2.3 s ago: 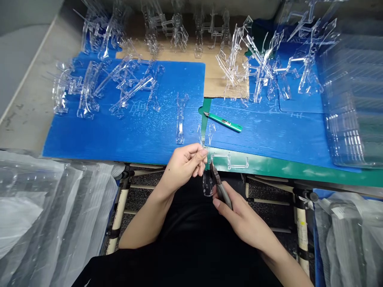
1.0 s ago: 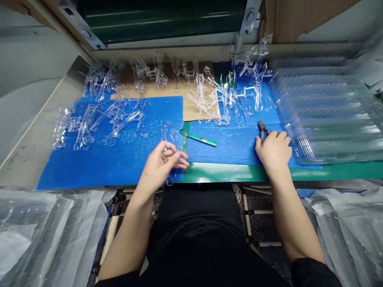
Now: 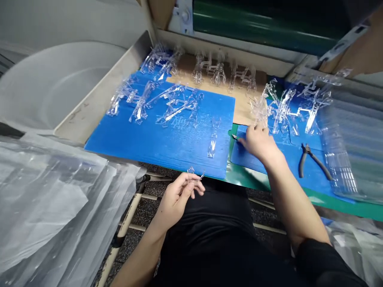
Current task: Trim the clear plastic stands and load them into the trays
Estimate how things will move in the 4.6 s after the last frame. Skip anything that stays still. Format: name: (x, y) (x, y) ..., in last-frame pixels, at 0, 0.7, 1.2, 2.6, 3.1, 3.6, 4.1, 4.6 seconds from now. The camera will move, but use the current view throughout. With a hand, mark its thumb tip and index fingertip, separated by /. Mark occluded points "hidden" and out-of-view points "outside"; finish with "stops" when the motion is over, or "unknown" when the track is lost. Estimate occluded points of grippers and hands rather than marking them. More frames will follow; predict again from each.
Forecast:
green utility knife: (239, 140) (260, 187) (259, 200) (288, 215) (278, 199) (262, 207) (265, 212) (265, 195)
clear plastic stand: (194, 176) (237, 182) (241, 190) (256, 196) (255, 199) (259, 203) (259, 207) (260, 210)
left hand: (193, 181)/(199, 181) (234, 186)/(240, 183) (243, 192)/(247, 193) (247, 192)/(250, 205) (252, 197)/(256, 209) (259, 202)/(255, 214) stops
right hand: (234, 137)/(242, 132) (268, 192)/(258, 181) (270, 205)/(261, 188) (274, 205)/(278, 208) (265, 204)/(270, 201) (273, 215)/(267, 202) (279, 221)/(273, 205) (273, 206)/(269, 194)

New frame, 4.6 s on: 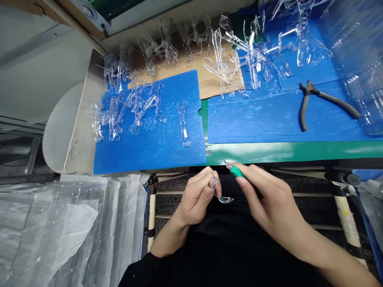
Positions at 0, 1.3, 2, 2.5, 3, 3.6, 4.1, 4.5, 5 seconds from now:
green utility knife: (236, 171) outside hidden hidden (302, 160) (222, 165) (214, 182) (224, 159) (209, 184)
clear plastic stand: (219, 191) outside hidden hidden hidden hidden hidden hidden hidden
clear plastic stand: (183, 124) (183, 124) (183, 124) (183, 124) (183, 120) (186, 168) (185, 179) (188, 180) (197, 185)
left hand: (211, 185)/(218, 197) (365, 268)/outside unknown
right hand: (239, 182)/(226, 170) outside unknown

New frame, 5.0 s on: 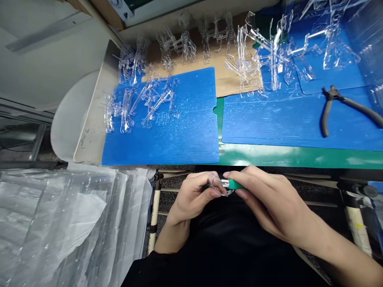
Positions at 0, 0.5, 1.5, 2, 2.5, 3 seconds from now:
green utility knife: (233, 184) (233, 189) (254, 179) (259, 178) (274, 209) (267, 191)
clear plastic stand: (217, 184) (218, 188) (223, 196) (222, 195) (221, 207) (221, 191)
left hand: (222, 193)/(224, 195) (225, 200)/(224, 201) (227, 206)/(228, 208) (226, 208)/(228, 208) (230, 223)/(230, 215) (229, 209)/(223, 187)
right hand: (239, 189)/(224, 180) (241, 195)/(226, 183) (222, 186)/(223, 189) (226, 188)/(229, 194) (228, 234)/(231, 226) (230, 204)/(235, 208)

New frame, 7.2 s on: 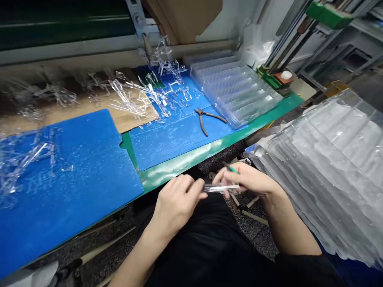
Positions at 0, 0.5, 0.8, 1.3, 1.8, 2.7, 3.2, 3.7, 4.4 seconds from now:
green utility knife: (232, 169) (215, 162) (216, 167) (216, 167) (201, 183) (197, 171) (194, 174) (197, 175) (190, 187)
clear plastic stand: (219, 187) (189, 179) (188, 181) (189, 186) (172, 185) (166, 197) (172, 199) (176, 202) (162, 196)
left hand: (201, 187)/(200, 182) (193, 196)/(192, 200) (191, 197)/(190, 198) (187, 202)/(190, 206) (167, 196)/(173, 189) (171, 196)/(168, 198) (175, 201)/(174, 201) (177, 203)/(178, 206) (164, 196)/(164, 195)
right hand: (223, 175)/(217, 183) (183, 171)/(184, 170) (184, 180)/(184, 177) (186, 185)/(186, 182) (178, 194)/(177, 184) (174, 190)/(180, 195) (170, 192)/(185, 202) (174, 194)/(188, 206) (191, 191)/(191, 190)

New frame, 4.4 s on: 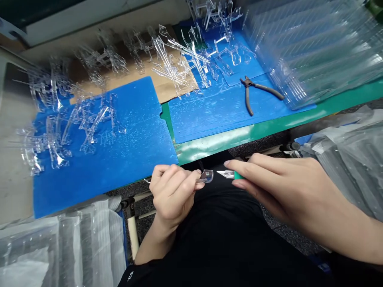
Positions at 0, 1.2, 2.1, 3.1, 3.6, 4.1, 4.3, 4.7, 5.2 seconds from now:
gray-handled cutting pliers: (256, 92) (256, 92) (256, 92) (256, 92) (256, 92) (255, 97) (261, 109) (197, 160) (195, 163)
green utility knife: (235, 175) (237, 158) hidden (344, 82) (264, 67) (253, 71) stops
clear plastic stand: (199, 176) (205, 189) hidden hidden hidden hidden hidden hidden hidden
clear plastic stand: hidden hidden hidden hidden outside outside outside (121, 127) (142, 143)
clear plastic stand: hidden hidden hidden hidden outside outside outside (194, 111) (209, 125)
clear plastic runner: hidden hidden hidden hidden outside outside outside (179, 123) (193, 137)
left hand: (201, 176)/(201, 175) (206, 194)/(209, 190) (321, 284)/outside outside outside outside outside/(74, 12) (159, 133)/(162, 148) (172, 148)/(173, 160)
right hand: (238, 181)/(232, 177) (229, 161)/(221, 162) unknown

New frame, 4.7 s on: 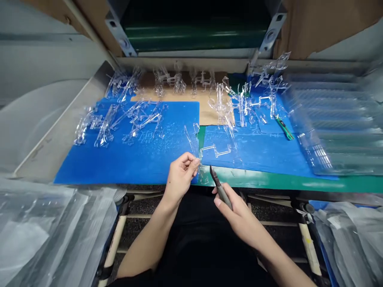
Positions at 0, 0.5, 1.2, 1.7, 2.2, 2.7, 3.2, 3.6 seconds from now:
gray-handled cutting pliers: (220, 189) (216, 191) (219, 193) (219, 185) (237, 219) (236, 209) (223, 196) (222, 197)
clear plastic stand: (197, 153) (198, 165) (210, 171) (201, 157) (205, 131) stops
clear plastic stand: (232, 146) (239, 161) (245, 169) (244, 165) (254, 165) (232, 147) (213, 168) (212, 169)
clear plastic runner: (215, 151) (221, 166) (228, 172) (230, 166) (238, 165) (247, 154) (235, 173) (234, 172)
left hand: (202, 156)/(195, 166) (204, 170)/(198, 180) (211, 174)/(202, 184) (202, 160)/(194, 169) (247, 157)/(255, 158) (242, 154)/(227, 156) (217, 169)/(209, 179) (217, 171)/(207, 180)
right hand: (214, 199)/(213, 198) (210, 200)/(209, 200) (214, 202)/(213, 206) (214, 193)/(216, 200) (233, 226)/(231, 233) (233, 214)/(228, 218) (219, 205)/(217, 207) (217, 205)/(217, 208)

